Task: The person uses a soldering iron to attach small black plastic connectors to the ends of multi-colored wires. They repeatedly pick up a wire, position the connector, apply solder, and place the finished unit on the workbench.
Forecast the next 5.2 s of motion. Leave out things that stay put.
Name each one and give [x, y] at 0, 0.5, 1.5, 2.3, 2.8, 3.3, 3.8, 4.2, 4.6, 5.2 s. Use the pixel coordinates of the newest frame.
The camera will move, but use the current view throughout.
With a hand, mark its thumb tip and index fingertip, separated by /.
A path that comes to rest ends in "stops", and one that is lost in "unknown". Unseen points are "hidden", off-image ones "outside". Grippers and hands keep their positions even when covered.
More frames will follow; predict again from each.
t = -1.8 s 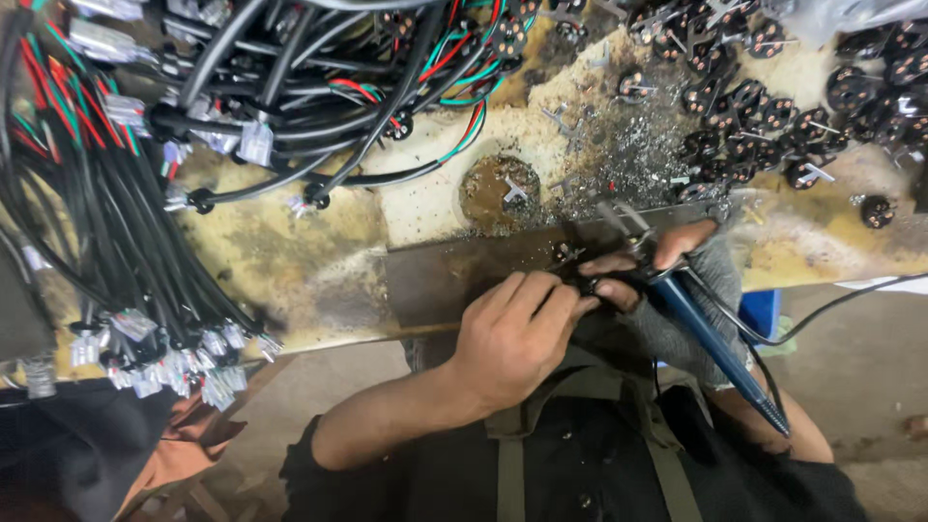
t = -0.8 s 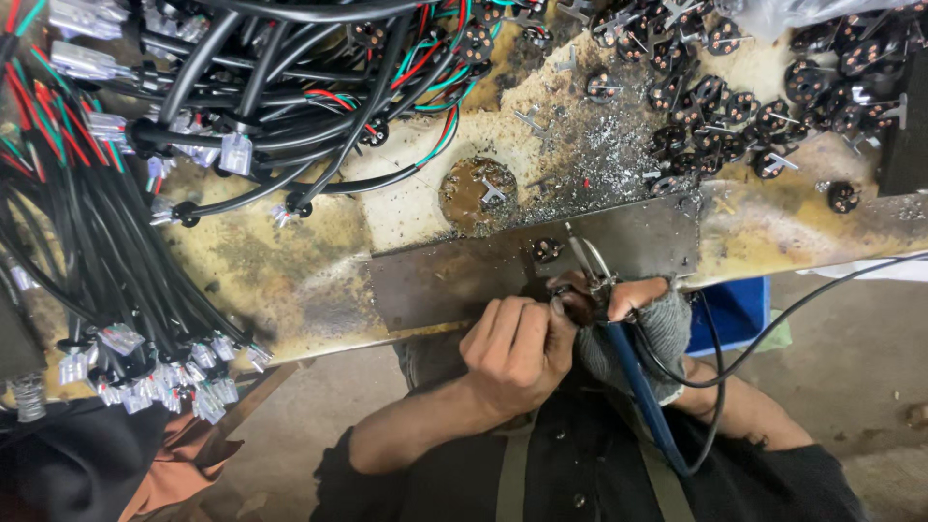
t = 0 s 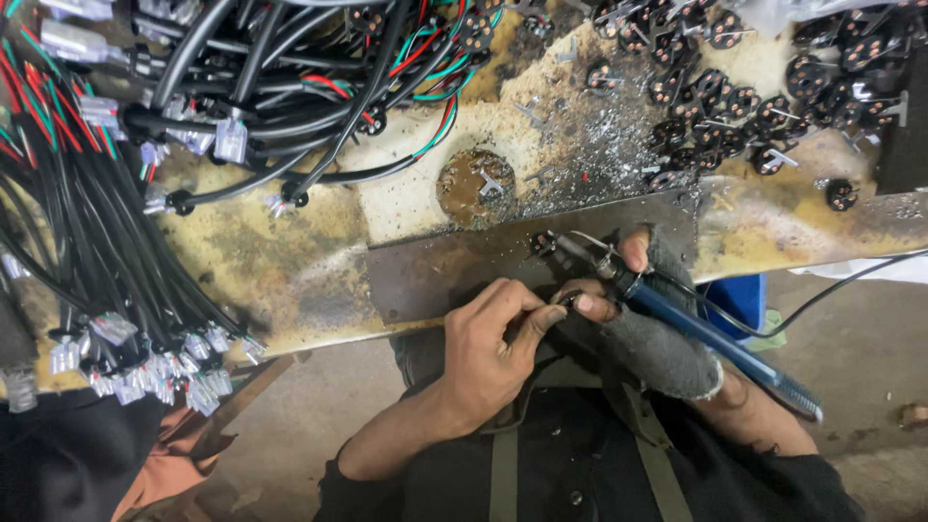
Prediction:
blue-handled soldering iron: [670, 315] [629, 333] [671, 307] [638, 314] [633, 324] [623, 325] [594, 329] [596, 328] [666, 372] [662, 378]
black cable with red and green wires: hidden hidden [546, 318] [510, 318] [506, 312] [474, 308] [459, 283] [476, 309] [479, 310] [487, 312]
round black connector with metal tab: [570, 300] [557, 282] [533, 266] [533, 266] [533, 266] [529, 268] [521, 270] stops
left hand: [558, 309]/[535, 311] [158, 277]/[124, 305] [542, 337]/[534, 320] [536, 305]/[527, 299] [510, 297]/[509, 286] [500, 291]/[493, 281] [496, 265]/[484, 269] [512, 291]/[501, 288] [513, 292]/[500, 288] [522, 296]/[507, 286]
right hand: [580, 301]/[627, 268] [576, 309]/[602, 287] [578, 276]/[641, 245] [553, 303]/[595, 257] [560, 294]/[589, 276] [545, 295]/[585, 272] [556, 323]/[561, 286] [542, 313]/[568, 276] [593, 317]/[609, 308] [590, 321]/[602, 320]

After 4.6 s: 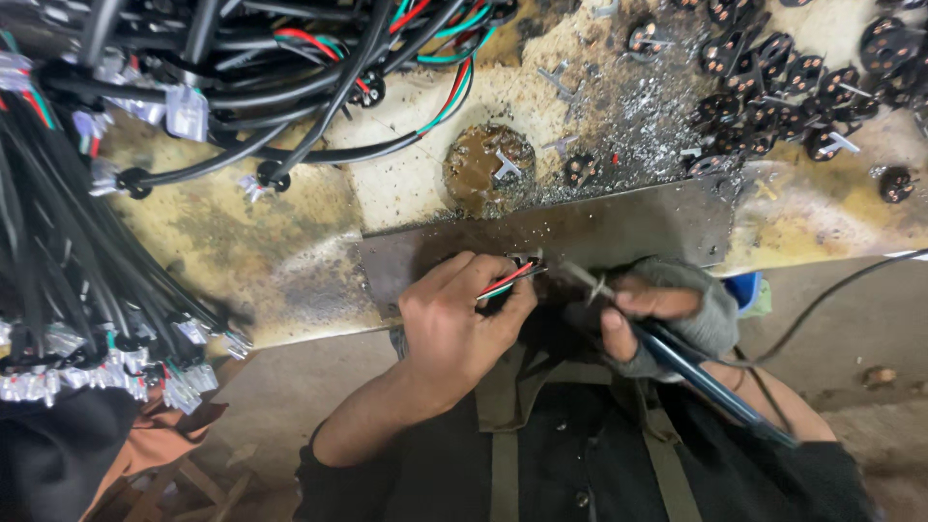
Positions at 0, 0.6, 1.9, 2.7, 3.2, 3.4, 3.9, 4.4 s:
blue-handled soldering iron: [674, 358] [674, 369] [721, 361] [635, 321] [663, 317] [659, 307] [668, 302] [650, 315]
black cable with red and green wires: [483, 297] [492, 301] [512, 307] [506, 288] [513, 281] [513, 284] [513, 291] [431, 253]
round black connector with metal tab: [531, 264] [531, 265] [531, 258] [535, 257] [537, 256] [537, 252] [547, 253] [497, 233]
left hand: [520, 277]/[506, 273] [530, 283]/[515, 273] [542, 283]/[523, 282] [545, 273]/[521, 262] [538, 274]/[528, 254] [537, 272]/[526, 261] [540, 278]/[532, 267] [470, 215]/[458, 231]
right hand: [600, 299]/[617, 289] [598, 306]/[612, 306] [632, 315]/[639, 319] [572, 289]/[600, 283] [585, 277]/[601, 240] [567, 267]/[627, 245] [557, 267]/[616, 235] [550, 269]/[595, 251]

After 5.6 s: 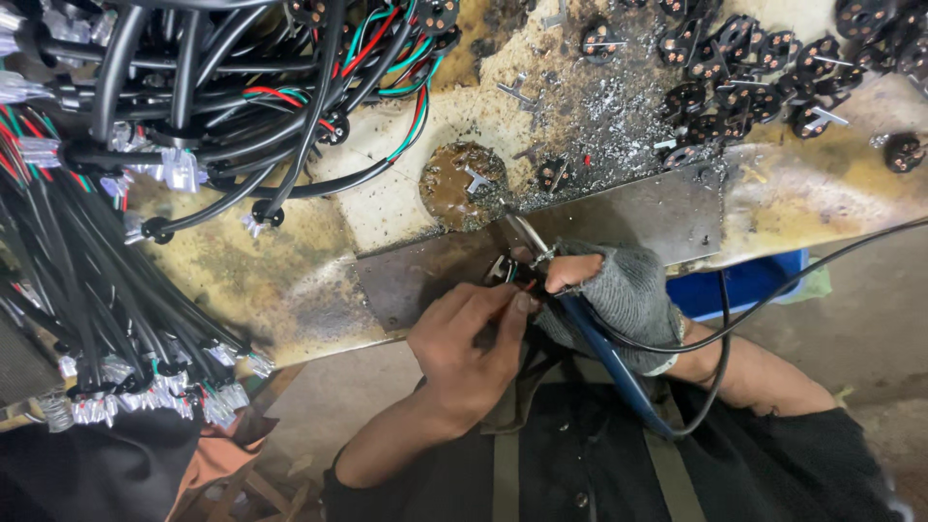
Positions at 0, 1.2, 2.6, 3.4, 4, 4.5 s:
blue-handled soldering iron: [594, 336] [692, 371] [706, 371] [691, 377] [667, 311] [695, 273]
black cable with red and green wires: [496, 312] [497, 305] [507, 301] [502, 305] [504, 297] [507, 289]
round black connector with metal tab: [506, 271] [526, 273] [531, 273] [527, 274] [529, 271] [532, 264]
round black connector with copper contacts: [552, 174] [552, 174] [552, 174] [552, 174] [597, 194] [623, 206]
left hand: [522, 295]/[517, 290] [525, 286]/[507, 292] [531, 284]/[511, 293] [528, 286]/[505, 296] [526, 284]/[508, 284] [531, 273]/[511, 275]
right hand: [555, 307]/[556, 284] [624, 320]/[630, 317] [625, 327]/[639, 321] [619, 318]/[646, 315] [610, 272]/[621, 232] [656, 206]/[657, 212]

